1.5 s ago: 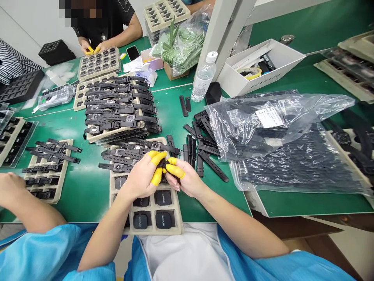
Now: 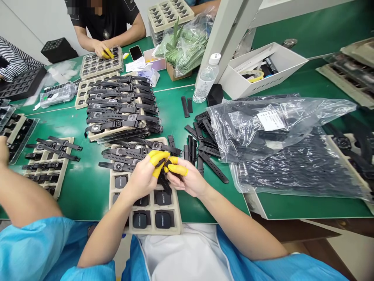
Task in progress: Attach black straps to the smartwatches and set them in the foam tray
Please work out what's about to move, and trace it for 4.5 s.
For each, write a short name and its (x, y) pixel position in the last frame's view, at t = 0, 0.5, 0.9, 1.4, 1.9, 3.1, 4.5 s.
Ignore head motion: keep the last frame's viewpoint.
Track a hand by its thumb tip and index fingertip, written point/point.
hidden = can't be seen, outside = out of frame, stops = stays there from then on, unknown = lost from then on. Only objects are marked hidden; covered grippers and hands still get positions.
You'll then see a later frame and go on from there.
black smartwatch with straps: (165, 165) (166, 167) (166, 166) (166, 168) (138, 175) (140, 180) (140, 180)
black smartwatch: (121, 182) (121, 182) (121, 182) (121, 182) (121, 182) (121, 199) (165, 164)
pair of black straps: hidden hidden hidden hidden hidden (198, 154) (170, 173)
left hand: (157, 167)/(170, 156) (158, 169)/(173, 157) (163, 173)/(173, 156) (163, 175)/(174, 159) (114, 175)/(122, 174) (120, 184)/(118, 183) (161, 167)/(172, 157)
right hand: (168, 166)/(168, 170) (168, 168)/(167, 170) (168, 166)/(169, 169) (168, 167)/(168, 171) (161, 179)/(158, 178) (195, 137)/(195, 134) (169, 168)/(168, 171)

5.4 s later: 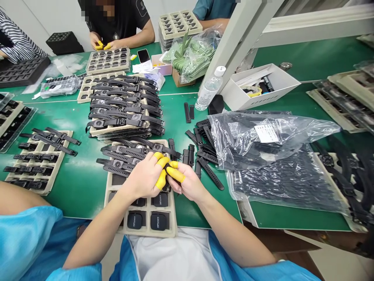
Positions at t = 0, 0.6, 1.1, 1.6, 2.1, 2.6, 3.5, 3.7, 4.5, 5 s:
black smartwatch: (165, 167) (166, 166) (126, 145) (166, 167) (166, 163) (167, 165) (169, 168) stops
pair of black straps: (171, 176) (173, 176) (152, 163) (166, 178) (169, 177) stops
left hand: (163, 173)/(170, 165) (164, 172)/(174, 160) (129, 141)/(130, 141) (160, 169)/(178, 158) (159, 166)/(172, 155) (159, 169)/(174, 157) (165, 174)/(173, 164) (164, 173)/(171, 164) (165, 173)/(177, 160) (165, 174)/(175, 163)

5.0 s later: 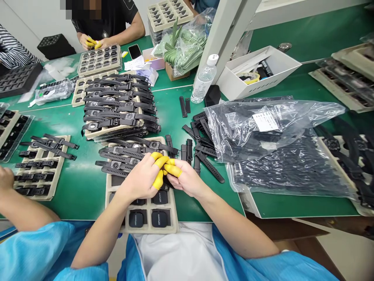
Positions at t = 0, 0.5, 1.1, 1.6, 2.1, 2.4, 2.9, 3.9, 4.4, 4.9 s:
black smartwatch: (164, 166) (141, 168) (117, 181) stops
black smartwatch: (160, 197) (160, 197) (161, 196) (162, 196) (163, 196) (166, 168) (165, 159) (163, 157) stops
pair of black straps: (167, 176) (153, 170) (130, 183) (130, 183) hidden hidden hidden hidden hidden hidden
pair of black straps: hidden hidden hidden (196, 157) (193, 138) (182, 151) (172, 170) (172, 167) stops
left hand: (161, 173)/(171, 160) (117, 173)/(126, 169) (104, 174)/(103, 174) (156, 201)/(157, 201) (163, 203)/(159, 204) (164, 178)/(157, 176) (159, 163)/(168, 151) (162, 166)/(168, 153) (159, 165)/(165, 157) (158, 164)/(167, 154)
right hand: (163, 164)/(166, 171) (160, 177)/(158, 175) (141, 185)/(142, 186) (187, 148)/(187, 141) (183, 137)/(191, 133) (177, 143)/(177, 144) (164, 161)/(167, 172) (163, 157)/(167, 167) (162, 155)/(164, 164) (165, 153)/(163, 162)

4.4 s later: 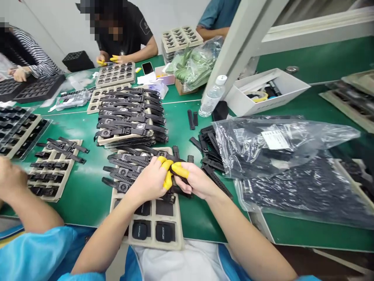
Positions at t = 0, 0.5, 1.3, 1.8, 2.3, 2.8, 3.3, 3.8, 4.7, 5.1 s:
black smartwatch: (171, 168) (172, 166) (171, 165) (170, 167) (171, 165) (169, 166) (162, 165) (134, 149) (171, 166) (172, 168)
pair of black straps: (181, 176) (182, 176) (182, 176) (181, 177) (181, 176) (180, 178) (179, 179) (151, 170) (175, 177) (176, 180)
left hand: (167, 175)/(174, 167) (167, 173)/(176, 165) (166, 172)/(177, 161) (165, 175)/(175, 165) (166, 171)/(177, 161) (166, 170)/(176, 163) (168, 165)/(165, 162) (142, 143)/(137, 143) (166, 169)/(178, 157) (169, 173)/(178, 161)

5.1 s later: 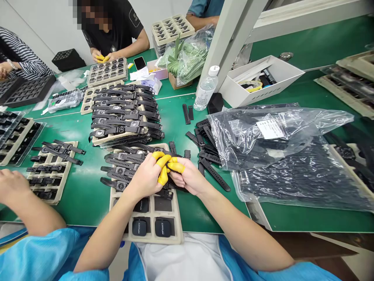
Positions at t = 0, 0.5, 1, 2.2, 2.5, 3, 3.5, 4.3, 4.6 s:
black smartwatch: (167, 165) (167, 163) (167, 164) (143, 184) (143, 185) (163, 205) stops
black smartwatch: (141, 205) (141, 205) (141, 205) (141, 205) (141, 205) hidden hidden (143, 209) (151, 196)
pair of black straps: (171, 176) (171, 176) (172, 177) (158, 188) (157, 191) (179, 220) (183, 212) stops
pair of black straps: hidden hidden hidden hidden hidden (188, 161) (191, 159) (201, 150) (192, 159)
left hand: (164, 170)/(173, 157) (164, 169)/(174, 158) (165, 170)/(173, 157) (118, 186)/(128, 181) (115, 190)/(128, 183) (144, 213)/(146, 217) (148, 200)/(152, 201) (138, 212)/(137, 215) unknown
right hand: (166, 163)/(169, 168) (169, 162)/(174, 168) (166, 162)/(172, 169) (167, 187)/(166, 193) (169, 188)/(166, 188) (187, 155)/(183, 149) (187, 157)/(187, 151) (191, 141)/(199, 139) (189, 145)/(190, 146)

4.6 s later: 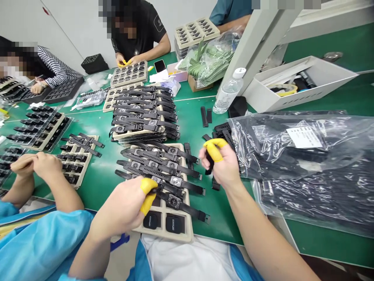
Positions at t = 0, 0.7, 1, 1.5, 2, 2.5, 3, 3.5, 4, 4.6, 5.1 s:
black smartwatch: (163, 191) (185, 159) (184, 159) (187, 153) (187, 157) (187, 156) (186, 156) (185, 155) (149, 139) (183, 159) (182, 158)
pair of black straps: (210, 159) (193, 173) (193, 170) (196, 163) (195, 165) (195, 164) (194, 164) (194, 165) (177, 157) (192, 170) (190, 171)
right hand: (208, 144)/(208, 146) (185, 163)/(184, 167) (188, 158)/(187, 165) (191, 152)/(193, 155) (190, 153)/(193, 155) (191, 152)/(193, 155) (190, 152)/(191, 155) (191, 153)/(190, 155) (187, 158)/(189, 170) (185, 160)/(186, 171) (185, 157)/(186, 167)

